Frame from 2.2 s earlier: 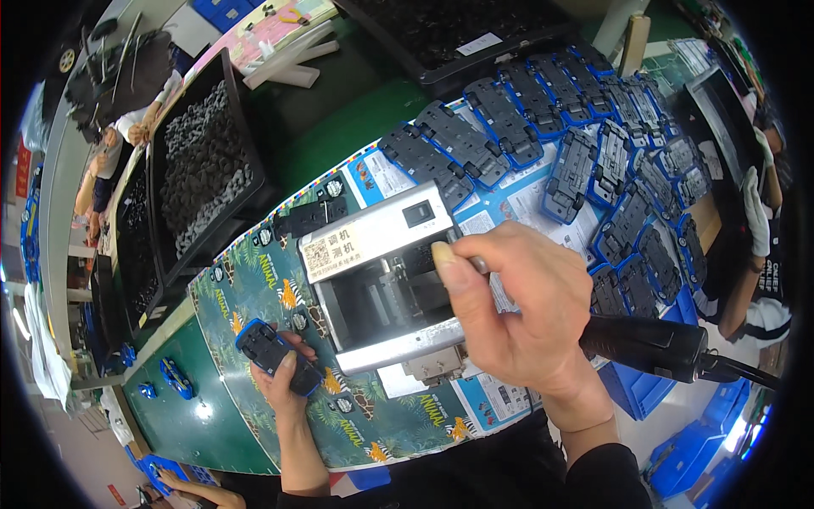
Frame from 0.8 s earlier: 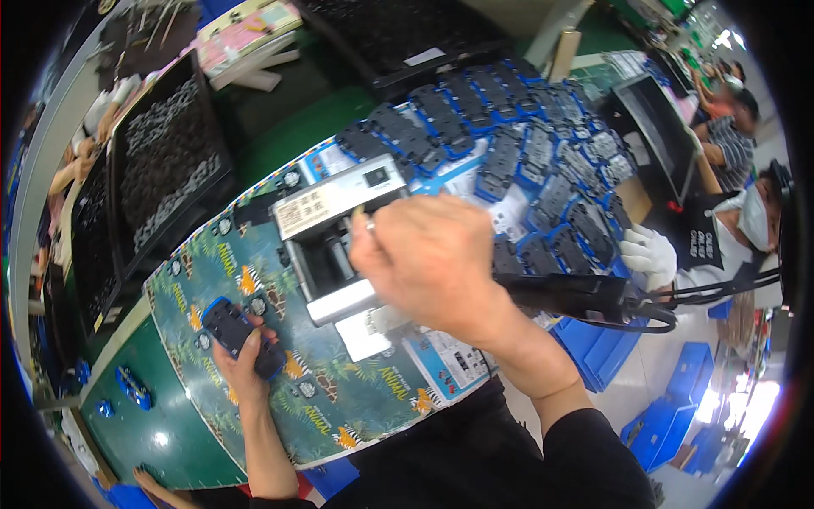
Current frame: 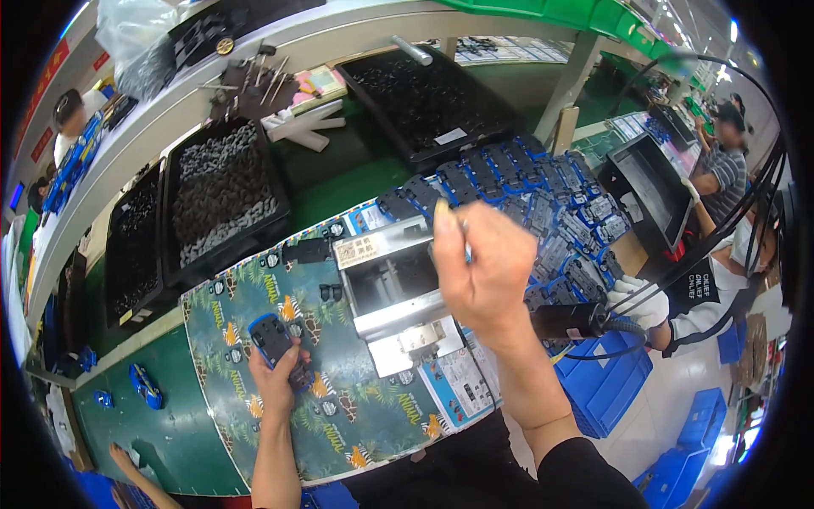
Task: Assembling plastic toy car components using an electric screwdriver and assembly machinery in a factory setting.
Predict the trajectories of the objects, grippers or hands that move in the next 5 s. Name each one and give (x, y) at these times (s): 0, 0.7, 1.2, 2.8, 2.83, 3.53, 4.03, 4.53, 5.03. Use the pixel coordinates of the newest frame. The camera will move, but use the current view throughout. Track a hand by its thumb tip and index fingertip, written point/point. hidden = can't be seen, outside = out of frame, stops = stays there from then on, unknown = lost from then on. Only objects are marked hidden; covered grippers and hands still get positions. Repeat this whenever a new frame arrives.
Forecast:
blue toy car with black chassis: (280, 349) (283, 353) (274, 348) (275, 332) stops
metal tweezers: (432, 258) (449, 258) (441, 255) (461, 302) (461, 301) (429, 289) (486, 284) (458, 273) (420, 280)
silver screw feeder machine: (397, 286) (397, 286) (397, 286) (389, 313) (390, 313) (384, 315) (395, 315) (383, 291) (377, 291)
left hand: (293, 350)/(283, 336) (296, 351)/(286, 336) (285, 348)/(252, 328) (381, 378)/(308, 274) (381, 378)/(308, 274) (382, 382)/(303, 279) (381, 379)/(303, 282) (376, 362)/(309, 258) (378, 367)/(307, 266)
right hand: (441, 217)/(459, 245) (461, 226)/(451, 233) (421, 250)/(423, 246) (453, 299)/(451, 285) (452, 299)/(451, 285) (426, 287)/(428, 285) (487, 275)/(475, 270) (462, 274)/(453, 265) (419, 283)/(417, 271)

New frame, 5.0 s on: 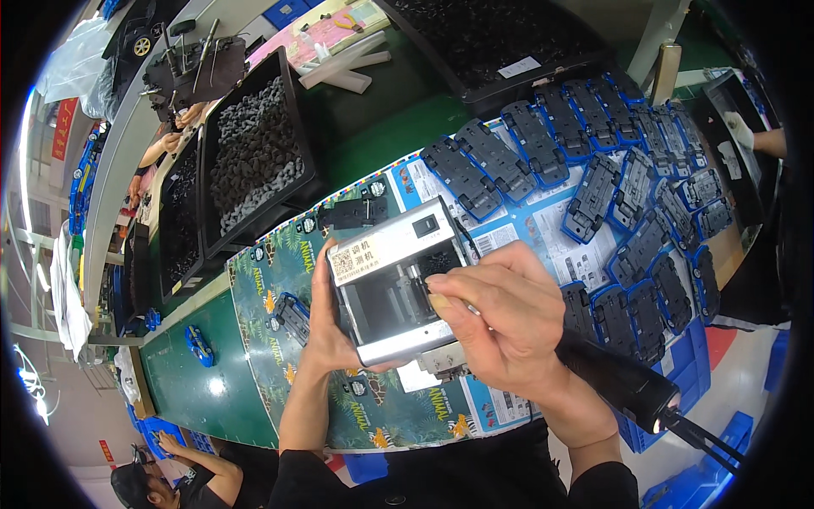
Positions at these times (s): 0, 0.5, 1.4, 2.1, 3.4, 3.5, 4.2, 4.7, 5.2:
metal tweezers: (445, 296) (446, 310) (447, 332) (416, 342) hidden hidden hidden hidden hidden
silver screw feeder machine: (404, 284) (405, 293) (403, 301) (405, 298) (405, 295) stops
right hand: (444, 299)/(441, 283) (417, 313)/(422, 303) (425, 338)/(440, 326) (398, 330)/(421, 316) (401, 294)/(413, 291) (401, 292)/(413, 290) (399, 281)/(410, 284) (399, 273)/(410, 281) (409, 257)/(426, 276)

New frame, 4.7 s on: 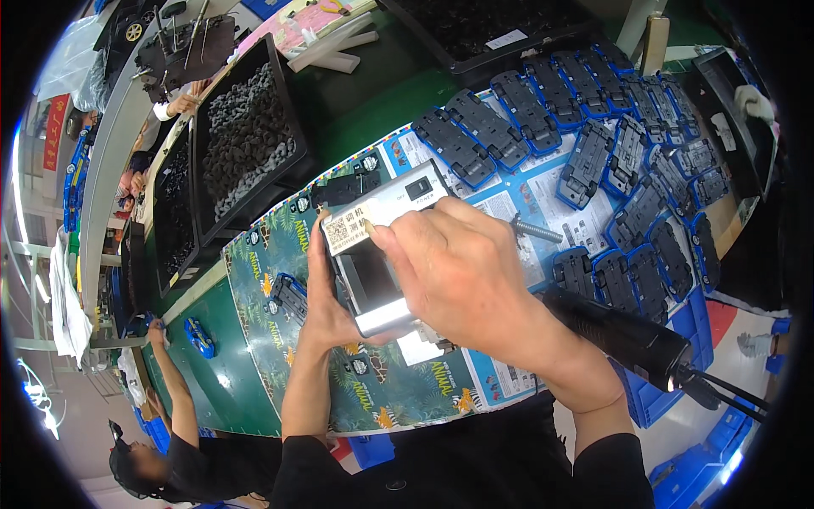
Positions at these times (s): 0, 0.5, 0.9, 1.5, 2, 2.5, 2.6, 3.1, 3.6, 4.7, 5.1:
metal tweezers: hidden hidden hidden hidden hidden (492, 293) (484, 297) (488, 344) (466, 338) hidden hidden
silver screw feeder machine: (397, 255) (397, 254) (396, 258) (405, 264) (404, 267) (401, 272) (404, 270) (407, 280) (404, 274) (398, 272) (394, 269)
left hand: (405, 335)/(322, 212) (407, 336)/(325, 212) (406, 330)/(326, 218) (408, 347)/(326, 225) (412, 338)/(323, 227) (401, 348)/(314, 235) stops
right hand: (391, 237)/(403, 245) (401, 219)/(418, 237) (438, 207)/(448, 223) (422, 244)/(447, 264) (412, 276)/(424, 282) (502, 302)/(515, 292) (500, 323)/(516, 306) (494, 359)/(507, 345) (457, 330)/(468, 323) (425, 298)/(434, 293) (418, 315)/(424, 308)

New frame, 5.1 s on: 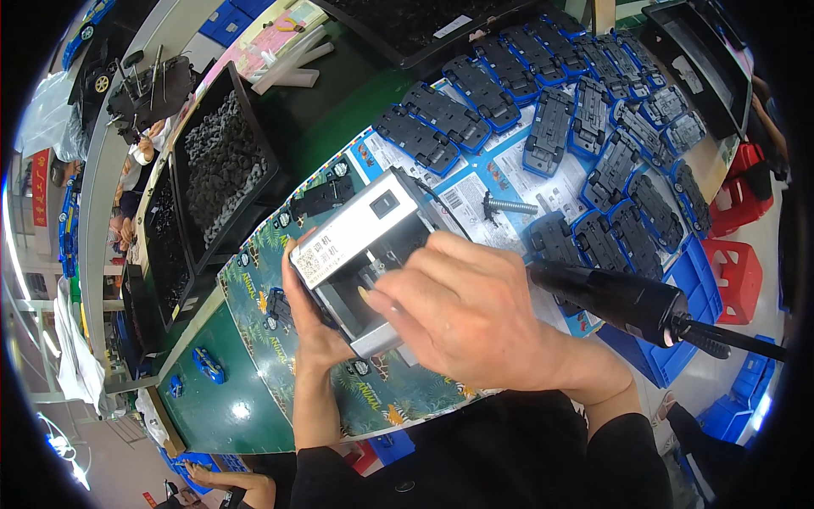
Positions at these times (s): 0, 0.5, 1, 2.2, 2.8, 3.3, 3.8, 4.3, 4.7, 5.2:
metal tweezers: hidden (379, 278) (374, 267) (402, 308) (375, 284) (406, 273) (446, 258) (446, 272) hidden hidden
silver screw feeder machine: (375, 265) (374, 265) (368, 265) hidden (382, 280) (382, 272) (382, 265) (387, 272) (387, 279) (387, 280)
right hand: (395, 301)/(397, 293) (389, 295)/(402, 275) (387, 273)/(392, 253) (416, 305)/(406, 292) (401, 290)/(388, 274) (419, 297)/(406, 289) (445, 263)/(453, 255) (477, 281)/(446, 269) (467, 300)/(421, 283) (455, 331)/(406, 316)

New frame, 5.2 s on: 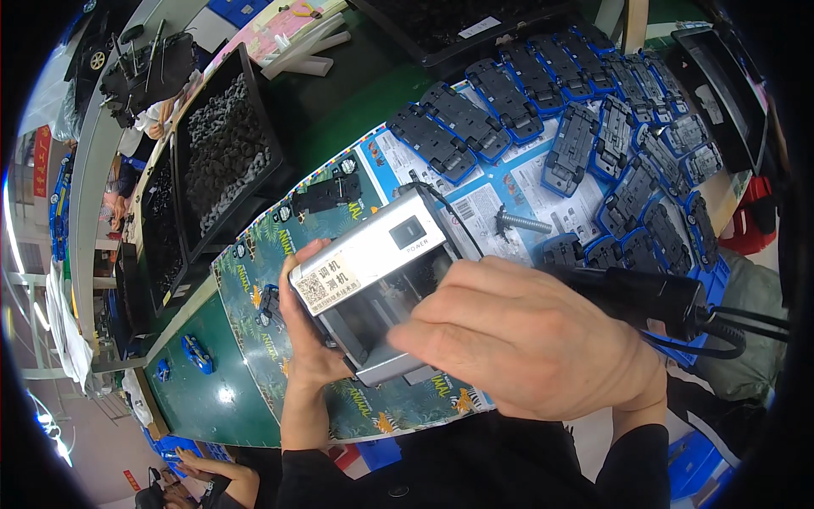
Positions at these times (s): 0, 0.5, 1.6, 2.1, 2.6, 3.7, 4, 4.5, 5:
metal tweezers: hidden hidden (483, 256) (508, 295) (87, 203) (447, 288) (433, 292) stops
silver screw feeder machine: (388, 286) (387, 286) (387, 263) (401, 271) (394, 281) (386, 320) stops
metal magnet rod with screws on its tip: (524, 223) (524, 223) (524, 223) (524, 223) (524, 223) (524, 223) (524, 223) (513, 187) (503, 156)
left hand: (390, 346)/(289, 254) (393, 346)/(289, 253) (396, 346)/(296, 232) (450, 326)/(374, 191) (447, 315)/(383, 214) (281, 343)/(259, 334) (285, 336)/(265, 326) (290, 336)/(274, 330) (274, 351)/(260, 346)
right hand: (462, 357)/(413, 341) (442, 330)/(424, 304) (506, 279)/(507, 264) (580, 328)/(604, 309) (253, 104)/(270, 19) (483, 270)/(495, 251) (523, 227)/(523, 201) (521, 195)/(516, 176) (515, 175)/(524, 157)

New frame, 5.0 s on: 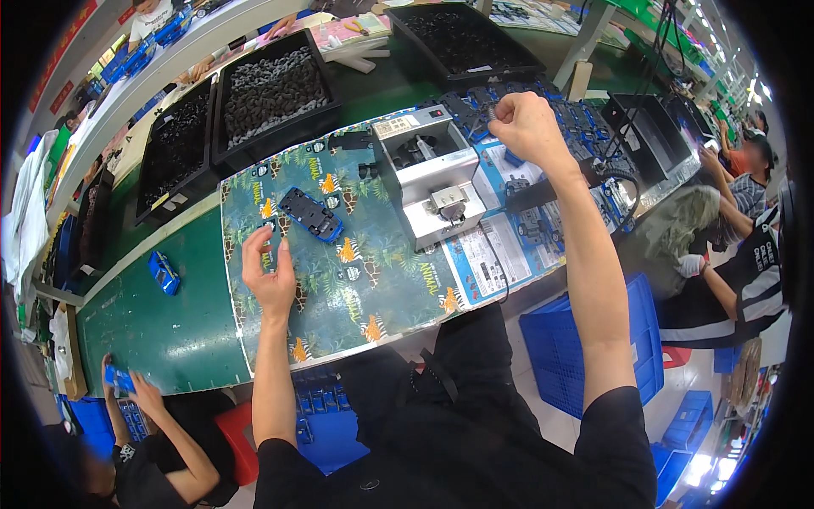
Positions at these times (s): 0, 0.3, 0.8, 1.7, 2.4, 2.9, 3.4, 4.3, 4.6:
metal magnet rod with screws on its tip: (493, 117) (507, 104) (540, 108) (513, 106) (486, 122) (500, 160) (475, 181) (452, 144) (450, 140)
small flat metal strip: (480, 127) (492, 117) (516, 132) (466, 142) hidden hidden hidden hidden hidden
left hand: (282, 243)/(273, 233) (444, 164)/(434, 136) (512, 156)/(516, 153) (462, 171)/(467, 151) (440, 204)/(448, 189) (467, 172)/(434, 133) (500, 205)/(476, 156) (432, 95)/(439, 130) (419, 86)/(424, 121)
right hand: (498, 127)/(503, 123) (515, 119)/(518, 116) (537, 106)/(534, 107) (479, 101)/(476, 115) (452, 137)/(460, 130) (471, 181)/(468, 159) (464, 212)/(462, 132) (464, 155)/(457, 164) (469, 151)/(460, 162)

